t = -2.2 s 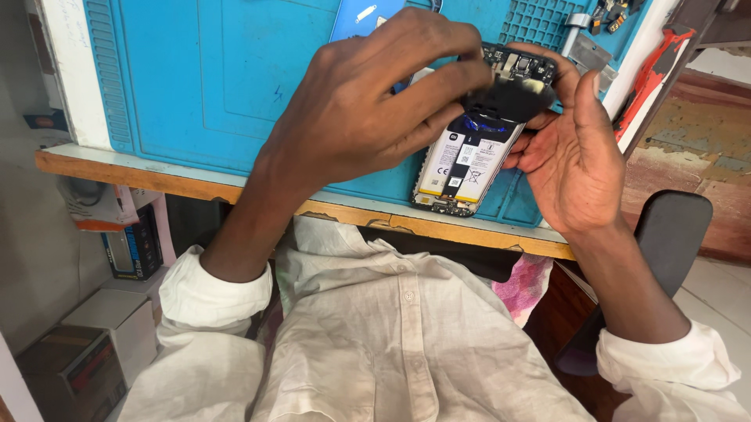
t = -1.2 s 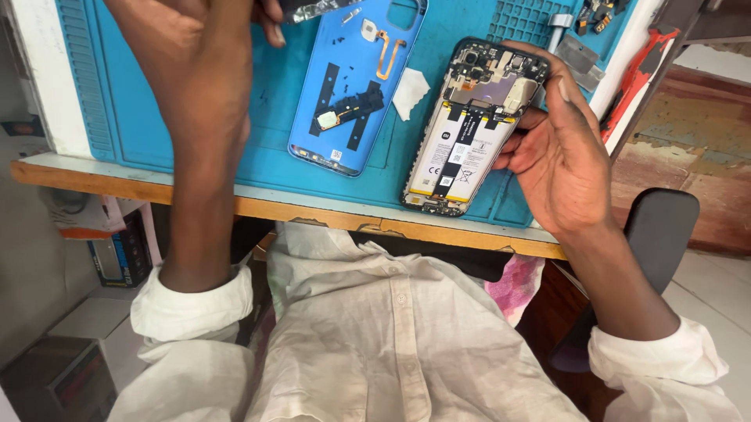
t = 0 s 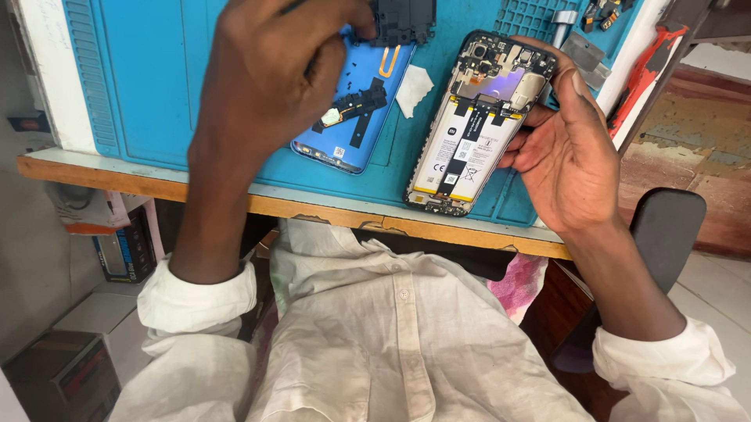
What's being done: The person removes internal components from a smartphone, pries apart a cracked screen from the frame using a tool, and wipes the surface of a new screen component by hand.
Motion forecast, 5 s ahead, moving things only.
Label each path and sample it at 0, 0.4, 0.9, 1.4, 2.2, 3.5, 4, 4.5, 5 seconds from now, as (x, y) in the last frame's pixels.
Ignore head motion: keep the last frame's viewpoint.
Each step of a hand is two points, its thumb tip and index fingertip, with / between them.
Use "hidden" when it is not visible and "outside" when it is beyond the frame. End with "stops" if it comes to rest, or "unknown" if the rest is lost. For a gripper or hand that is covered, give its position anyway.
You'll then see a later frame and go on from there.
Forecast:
black plastic motherboard cover: (401, 20) outside stops
smartphone frame with battery: (480, 124) (486, 122) (484, 123) (481, 128) (485, 126) (578, 74) (581, 88) (543, 114) (455, 101)
left hand: (327, 30)/(356, 29) (461, 126)/(489, 91) (463, 125)/(480, 95) (376, 41)/outside unknown
right hand: (583, 75)/(523, 53) (589, 75)/(527, 55) (559, 87)/(526, 54) (536, 95)/(514, 65) (552, 87)/(526, 99) (679, 63)/(631, 63) (670, 65)/(627, 65) (549, 117)/(611, 4) (603, 50)/(627, 12)

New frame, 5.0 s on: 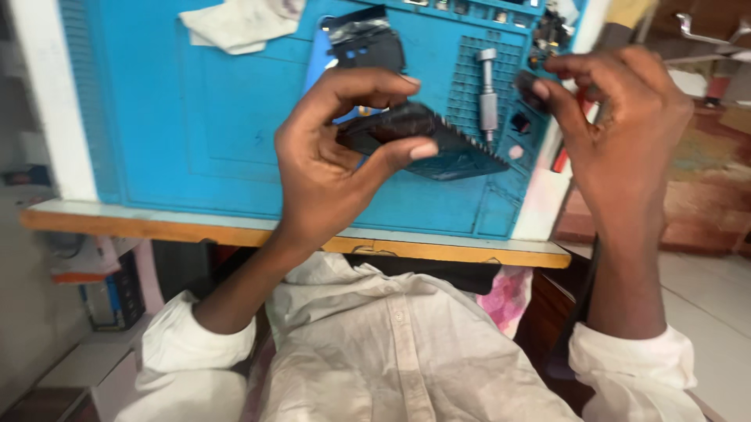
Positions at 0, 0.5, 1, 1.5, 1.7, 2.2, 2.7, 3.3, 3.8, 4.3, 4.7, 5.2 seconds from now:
smartphone frame with battery: (425, 131) (372, 117) (385, 110) (389, 116) (391, 124) (393, 130) (394, 132) (409, 121) (406, 136) (393, 159) (411, 162) (416, 171)
cracked screen with green backing: (428, 149) (372, 122) (386, 113) (389, 118) (392, 127) (393, 137) (394, 138) (408, 136) (405, 152) (394, 171) (427, 173) (405, 185)
thin metal pry blade: (532, 90) (534, 85) (532, 84) (525, 90) (482, 94) (468, 84) (468, 91) (487, 105) (494, 129) (464, 162) (495, 158) (486, 170)
left hand: (424, 151)/(402, 98) (370, 87)/(352, 51) (322, 73)/(361, 58) (364, 86)/(379, 58) (397, 102)/(386, 71) (409, 117)/(390, 90) (413, 120)/(391, 94) (442, 151)/(407, 101) (458, 174)/(393, 100) (442, 171)/(398, 128) (433, 159)/(424, 110) (443, 185)/(438, 163)
right hand: (546, 83)/(558, 54) (537, 95)/(549, 63) (543, 96)/(548, 74) (533, 87)/(538, 76) (490, 99)/(496, 78) (469, 93)/(489, 78) (466, 96)/(487, 85) (490, 108)/(496, 104) (497, 128)/(509, 113) (469, 160)/(484, 145) (497, 161)/(511, 154) (518, 150)/(507, 160)

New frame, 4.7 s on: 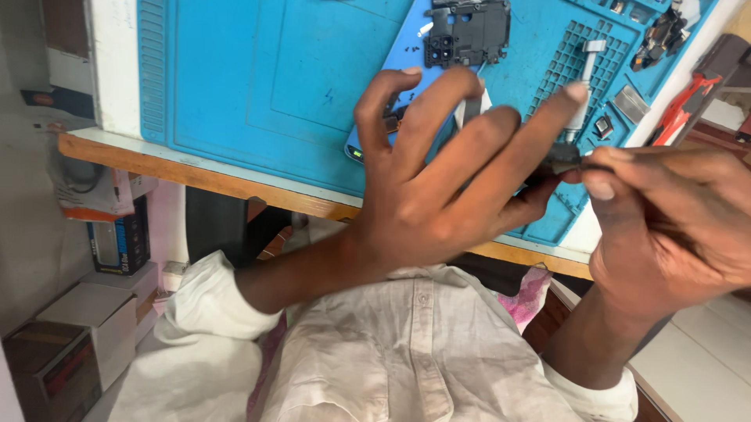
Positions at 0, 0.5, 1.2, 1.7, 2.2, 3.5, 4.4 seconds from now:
smartphone frame with battery: (516, 159) (513, 169) (518, 164) (522, 163) (541, 172) (549, 171) (558, 175)
cracked screen with green backing: (534, 175) (497, 182) hidden hidden hidden (537, 183) (564, 189)
thin metal pry blade: (590, 166) (576, 179) (584, 178) (573, 182) (594, 175) (605, 193) (609, 185)
left hand: (536, 159)/(561, 104) (536, 188)/(553, 166) (520, 185)/(542, 133) (529, 183)/(548, 134) (546, 183)/(575, 132) (585, 216)/(605, 169) (558, 191)/(595, 141)
right hand: (590, 170)/(611, 166) (617, 162)/(608, 172) (592, 181)/(616, 172) (566, 194)/(599, 187) (601, 179)/(616, 180) (667, 160)/(655, 169) (610, 188)/(628, 186)

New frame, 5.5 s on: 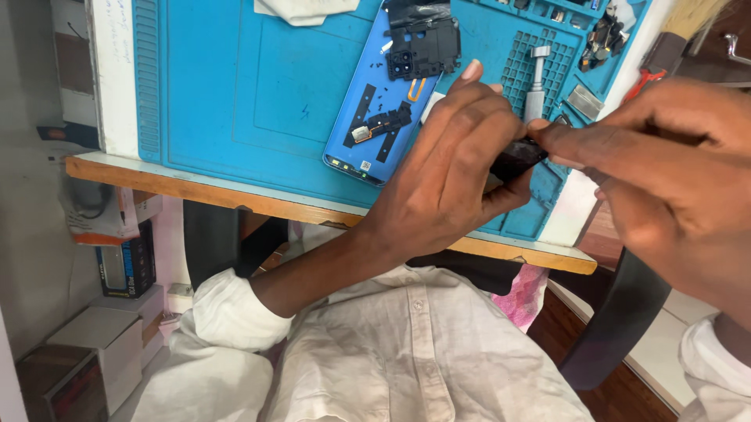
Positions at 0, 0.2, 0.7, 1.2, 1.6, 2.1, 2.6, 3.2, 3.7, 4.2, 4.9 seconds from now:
smartphone frame with battery: (505, 155) (510, 156) (510, 159) (508, 165) (512, 171) (511, 169) (499, 144) (482, 157) (451, 179) (465, 180) (441, 169)
cracked screen with green backing: (512, 164) (517, 163) (521, 163) (512, 179) (515, 184) (513, 182) (501, 159) (478, 179) (437, 196) (453, 200) (426, 183)
thin metal pry blade: hidden hidden hidden (544, 172) (567, 173) (562, 176) (552, 154) (527, 174) hidden hidden (457, 230)
left hand: (532, 173)/(520, 119) (530, 164)/(519, 121) (527, 166)/(527, 123) (520, 178)/(521, 136) (525, 180)/(521, 144) (531, 186)/(516, 138) (526, 173)/(485, 156) (523, 221)/(503, 152) (477, 167)/(459, 149) (495, 172)/(472, 156) (462, 147)/(469, 116)
right hand: (595, 144)/(558, 137) (609, 137)/(557, 126) (593, 142)/(558, 132) (583, 169)/(582, 163) (578, 182)/(601, 163) (572, 180)/(589, 167) (553, 169)/(566, 157) (538, 188)/(550, 178) (481, 236)/(491, 226) (478, 249)/(493, 238) (458, 248)/(465, 235)

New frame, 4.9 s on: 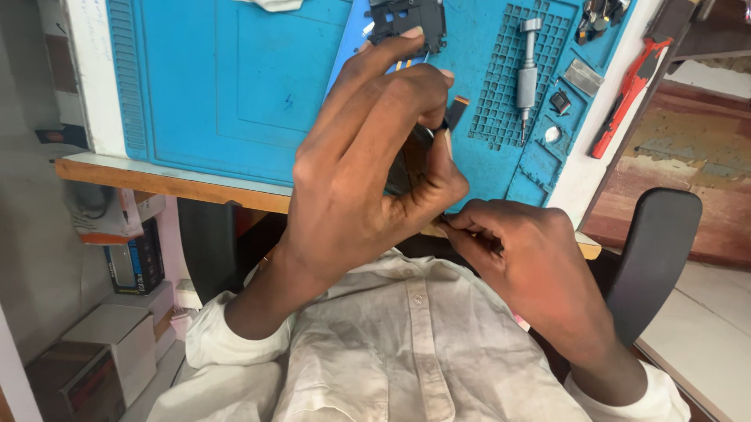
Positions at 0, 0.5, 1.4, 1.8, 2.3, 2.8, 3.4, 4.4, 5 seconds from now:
smartphone frame with battery: (417, 155) (415, 154) (446, 166) (511, 200) (489, 204) (499, 231) (500, 190) (514, 177) (518, 166)
cracked screen with green backing: (401, 170) (386, 154) (426, 160) (488, 203) (475, 200) (476, 232) (487, 210) (495, 195) (505, 209)
thin metal pry blade: (442, 219) (459, 224) (580, 75) (574, 75) (562, 76) stops
left hand: (439, 131)/(441, 97) (412, 121)/(398, 90) (469, 194)/(459, 183) (512, 227)/(536, 161) (509, 271)/(512, 239) (513, 260)/(549, 164) (467, 275)/(471, 203) (451, 205)/(426, 169) (495, 229)/(459, 169)
right hand: (449, 238)/(455, 224) (475, 241)/(475, 226) (602, 76)/(617, 58) (510, 278)/(524, 137) (494, 232)/(494, 214) (485, 253)/(510, 212) (511, 222)/(506, 214) (537, 200)/(560, 201) (518, 182)/(538, 157)

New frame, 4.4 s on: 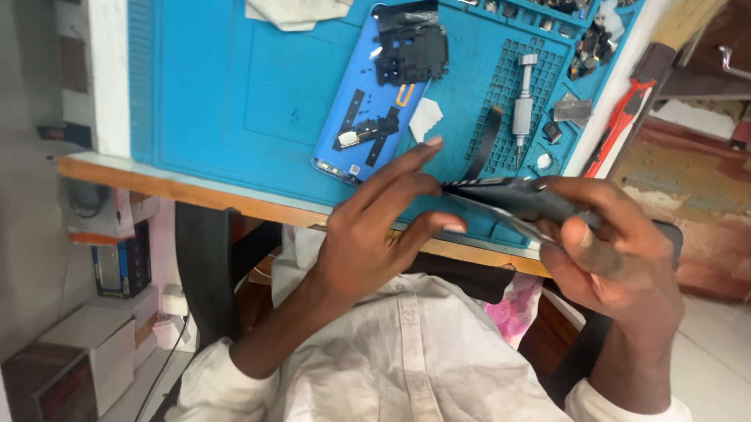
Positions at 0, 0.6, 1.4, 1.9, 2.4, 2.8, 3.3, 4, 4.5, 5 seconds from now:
smartphone frame with battery: (522, 199) (524, 190) (626, 128) (610, 134) (679, 120) (635, 125) (601, 137) (581, 139) (580, 117) (580, 123)
cracked screen with green backing: (502, 216) (510, 230) (393, 202) (401, 218) (270, 150) (194, 65) (259, 75) stops
left hand: (461, 221)/(440, 186) (500, 248)/(470, 189) (456, 234)/(369, 136) (477, 259)/(346, 124) (342, 205)/(275, 62) (194, 73)/(227, 33) (252, 58)/(241, 33) (410, 135)/(394, 112) (471, 94)/(462, 80) (445, 122)/(448, 104)
right hand: (540, 223)/(568, 225) (523, 205)/(543, 183) (672, 156)/(637, 162) (678, 141)/(640, 132) (739, 167)/(715, 156) (683, 156)/(644, 152) (670, 154)/(627, 142) (641, 160)/(604, 157) (627, 151)/(592, 146) (618, 155)/(578, 191)

